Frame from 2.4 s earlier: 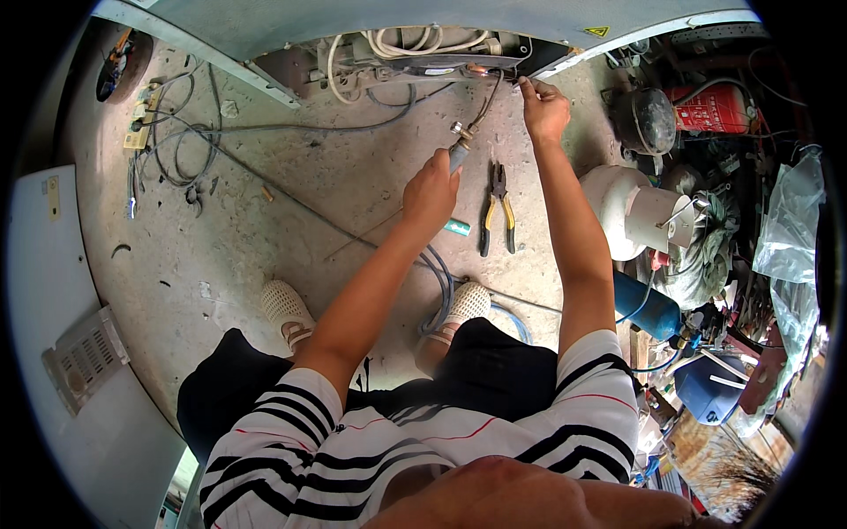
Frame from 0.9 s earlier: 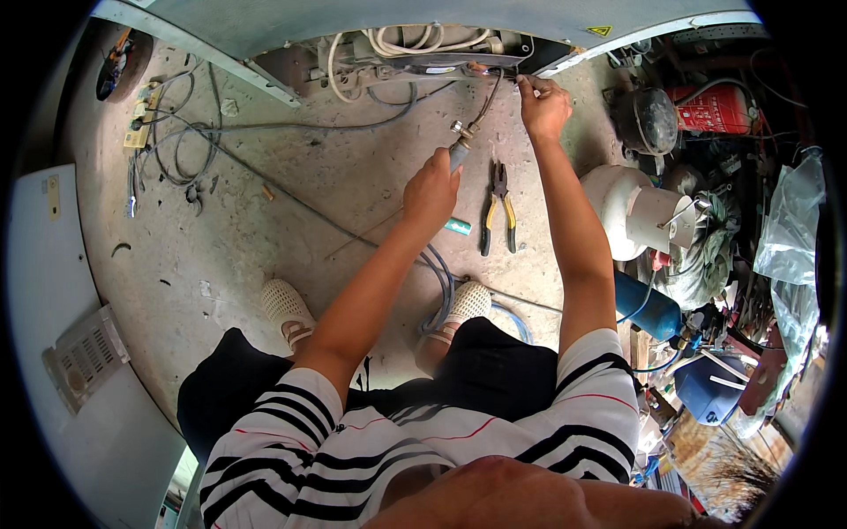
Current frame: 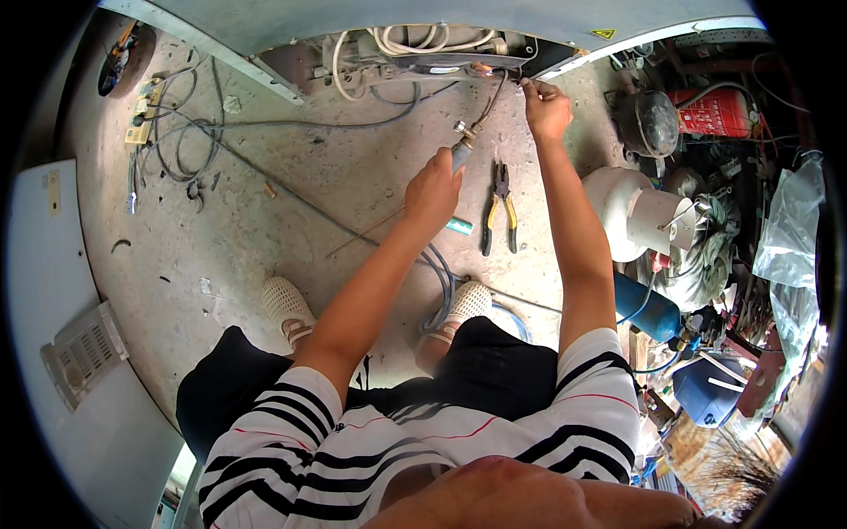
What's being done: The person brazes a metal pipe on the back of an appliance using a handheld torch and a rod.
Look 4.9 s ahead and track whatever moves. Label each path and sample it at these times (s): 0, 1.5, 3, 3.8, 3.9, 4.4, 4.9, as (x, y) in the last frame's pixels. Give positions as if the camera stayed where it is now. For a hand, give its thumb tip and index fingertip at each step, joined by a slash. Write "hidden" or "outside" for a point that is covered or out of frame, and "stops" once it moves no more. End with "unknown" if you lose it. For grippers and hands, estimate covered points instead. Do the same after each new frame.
handheld brazing torch: (467, 136) (453, 137) (439, 135) stops
thin brazing rod: (513, 81) (543, 124) (511, 82) (502, 78) stops
left hand: (462, 169)/(447, 163) (448, 168)/(434, 158) (443, 166)/(426, 167) stops
right hand: (522, 82)/(527, 86) (556, 135)/(558, 138) (520, 87)/(522, 85) (511, 82)/(513, 79) stops

